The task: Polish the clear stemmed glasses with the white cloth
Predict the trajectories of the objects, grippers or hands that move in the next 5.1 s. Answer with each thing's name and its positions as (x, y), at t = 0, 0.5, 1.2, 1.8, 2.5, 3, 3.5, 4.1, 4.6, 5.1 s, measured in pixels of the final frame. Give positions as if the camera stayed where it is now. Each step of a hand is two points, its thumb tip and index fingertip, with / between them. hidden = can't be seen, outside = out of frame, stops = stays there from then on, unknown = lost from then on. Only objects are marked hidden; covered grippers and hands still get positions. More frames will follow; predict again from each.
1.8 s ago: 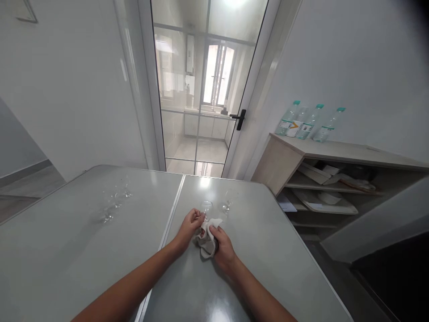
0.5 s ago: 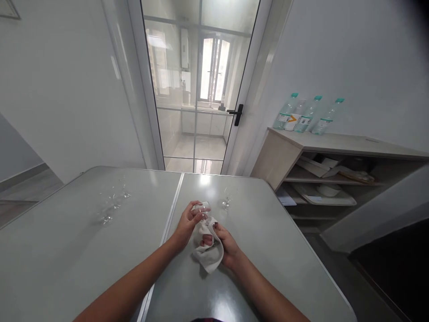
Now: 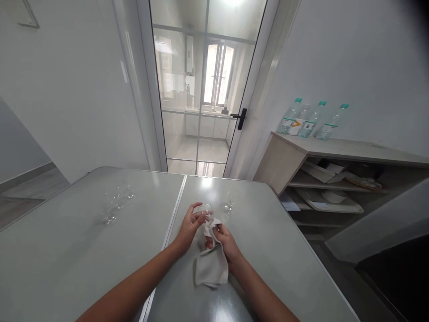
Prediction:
white cloth: (209, 249) (208, 245) (216, 263) (214, 251) (213, 249) (216, 249) (220, 247) (217, 244) (218, 246) (203, 248)
clear stemmed glass: (204, 215) (203, 216) (204, 215) (205, 217) (212, 231) (216, 238) (218, 239) (217, 239) (203, 218) (202, 221)
left hand: (205, 215)/(204, 206) (206, 217)/(204, 206) (204, 217)/(205, 207) (205, 223)/(204, 205) (212, 242)/(212, 220) (212, 243)/(218, 228) (212, 245)/(220, 229) (214, 246)/(222, 231) (207, 223)/(200, 203) (208, 220)/(202, 203)

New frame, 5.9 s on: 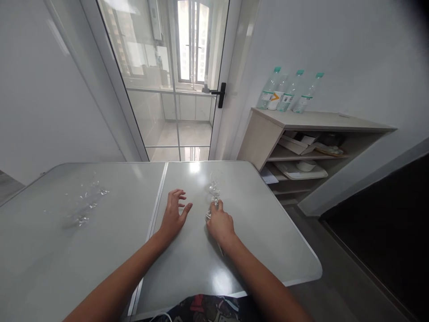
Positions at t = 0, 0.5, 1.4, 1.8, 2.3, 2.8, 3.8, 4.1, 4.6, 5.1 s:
white cloth: (208, 217) (208, 213) (191, 234) (193, 235) (191, 234) (191, 234) (195, 217) (193, 222) (199, 221) (197, 222)
clear stemmed glass: (214, 197) (214, 194) (205, 198) stops
clear stemmed glass: (81, 216) (81, 216) (81, 216) hidden hidden hidden (184, 216) (187, 216) (191, 216) (193, 213)
left hand: (189, 203)/(186, 194) (190, 204)/(190, 202) (189, 201)/(187, 205) (96, 182)/(84, 179) (87, 204)/(44, 210) (82, 206)/(48, 211) (188, 221)/(190, 207) stops
right hand: (214, 219)/(213, 203) (211, 216)/(208, 208) (195, 216)/(192, 215) (196, 213)/(194, 214) (195, 211)/(192, 214) (196, 211)/(191, 214) (193, 219)/(195, 204) (192, 216)/(190, 199) (201, 209)/(199, 195) (199, 207)/(199, 195)

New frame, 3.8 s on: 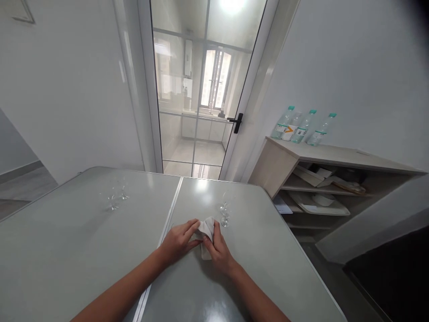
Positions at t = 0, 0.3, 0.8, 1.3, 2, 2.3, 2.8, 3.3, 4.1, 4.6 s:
clear stemmed glass: (195, 233) (198, 233) (201, 235) (203, 232) (204, 230) (202, 233) (203, 233) (200, 236) stops
left hand: (199, 239)/(202, 224) (200, 240)/(203, 224) (201, 243)/(200, 227) (199, 240)/(202, 227) (199, 242)/(201, 226) (200, 244)/(199, 226) (199, 243)/(199, 225) (199, 244)/(200, 234) (202, 247)/(201, 229) (199, 248)/(199, 231)
right hand: (205, 237)/(207, 222) (204, 234)/(204, 216) (213, 228)/(213, 214) (211, 225)/(211, 213) (213, 228)/(210, 214) (216, 225)/(209, 217) (218, 224)/(212, 218) (211, 244)/(200, 231) (213, 231)/(205, 225) (210, 235)/(203, 231)

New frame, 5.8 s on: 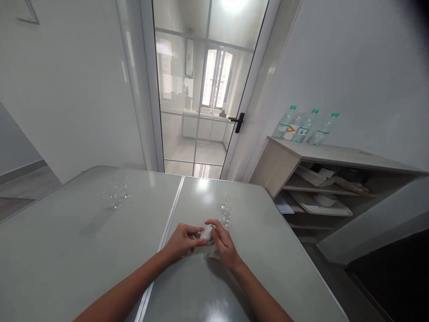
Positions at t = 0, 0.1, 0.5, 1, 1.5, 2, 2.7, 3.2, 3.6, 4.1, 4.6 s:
white cloth: (208, 239) (211, 245) (213, 241) (211, 242) (210, 242) (212, 244) (212, 237) (210, 231) (209, 231) (211, 224) (205, 224)
clear stemmed glass: (203, 235) (203, 240) (206, 234) (204, 238) (202, 234) (205, 237) (206, 234) (206, 232) (208, 242) (201, 217) (201, 227)
left hand: (206, 242)/(205, 235) (205, 241)/(205, 242) (203, 244)/(204, 227) (207, 244)/(206, 233) (204, 241)/(201, 231) (206, 241)/(205, 235) (204, 236)/(204, 232) (199, 232)/(202, 223) (203, 247)/(202, 241) (196, 222)/(189, 224) (194, 237)/(197, 241)
right hand: (214, 229)/(208, 223) (214, 234)/(205, 229) (217, 222)/(212, 217) (213, 231)/(207, 231) (212, 228)/(205, 224) (214, 230)/(206, 224) (218, 225)/(211, 223) (221, 220)/(216, 214) (217, 223)/(212, 219) (221, 226)/(219, 216) (201, 240)/(194, 228)

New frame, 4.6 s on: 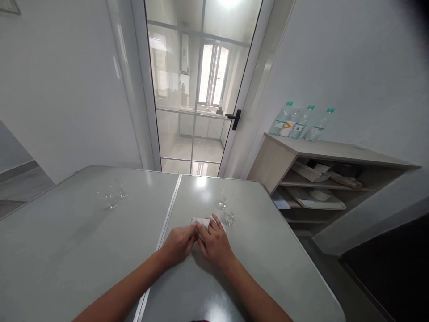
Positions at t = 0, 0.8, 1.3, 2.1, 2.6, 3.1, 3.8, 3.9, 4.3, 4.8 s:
white cloth: (202, 223) (202, 228) (201, 225) (201, 221) (201, 223) (200, 223) (197, 216) (196, 216) (199, 226) (200, 226)
clear stemmed glass: (230, 217) (230, 217) (230, 217) (230, 217) (232, 213) (238, 211) stops
clear stemmed glass: (198, 225) (197, 217) (199, 228) (196, 220) (197, 220) (196, 220) (195, 220) (194, 220) (198, 230) (195, 217)
clear stemmed glass: (223, 200) (223, 200) (223, 200) (223, 200) (225, 199) (232, 198) stops
left hand: (192, 236)/(194, 239) (191, 219)/(181, 226) (195, 238)/(200, 222) (190, 224)/(189, 219) (191, 226)/(191, 220) (191, 226)/(191, 220) (191, 225)/(190, 220) (191, 225)/(191, 222) (192, 235)/(195, 226) (189, 220)/(183, 226)
right hand: (199, 239)/(191, 226) (205, 232)/(209, 209) (205, 226)/(203, 216) (210, 218)/(206, 208) (209, 208)/(212, 199) (216, 205)/(217, 197) (201, 227)/(203, 219) (197, 232)/(199, 220) (203, 226)/(197, 227) (208, 220)/(201, 220)

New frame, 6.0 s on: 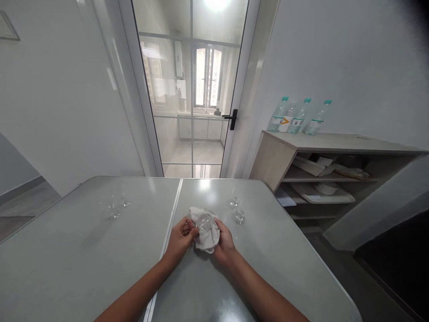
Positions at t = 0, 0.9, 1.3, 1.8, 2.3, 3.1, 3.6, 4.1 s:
white cloth: (205, 232) (196, 250) (201, 257) (201, 255) (197, 253) (198, 250) (198, 247) (199, 251)
clear stemmed glass: (204, 224) (192, 225) stops
left hand: (198, 228)/(190, 231) (189, 221)/(190, 210) (188, 223)/(191, 211) stops
right hand: (212, 216)/(202, 223) (193, 239)/(193, 233) (196, 234)/(189, 245) (196, 230)/(189, 247) (195, 233)/(193, 240) (194, 236)/(195, 239) (196, 231)/(197, 239) (197, 230)/(197, 239)

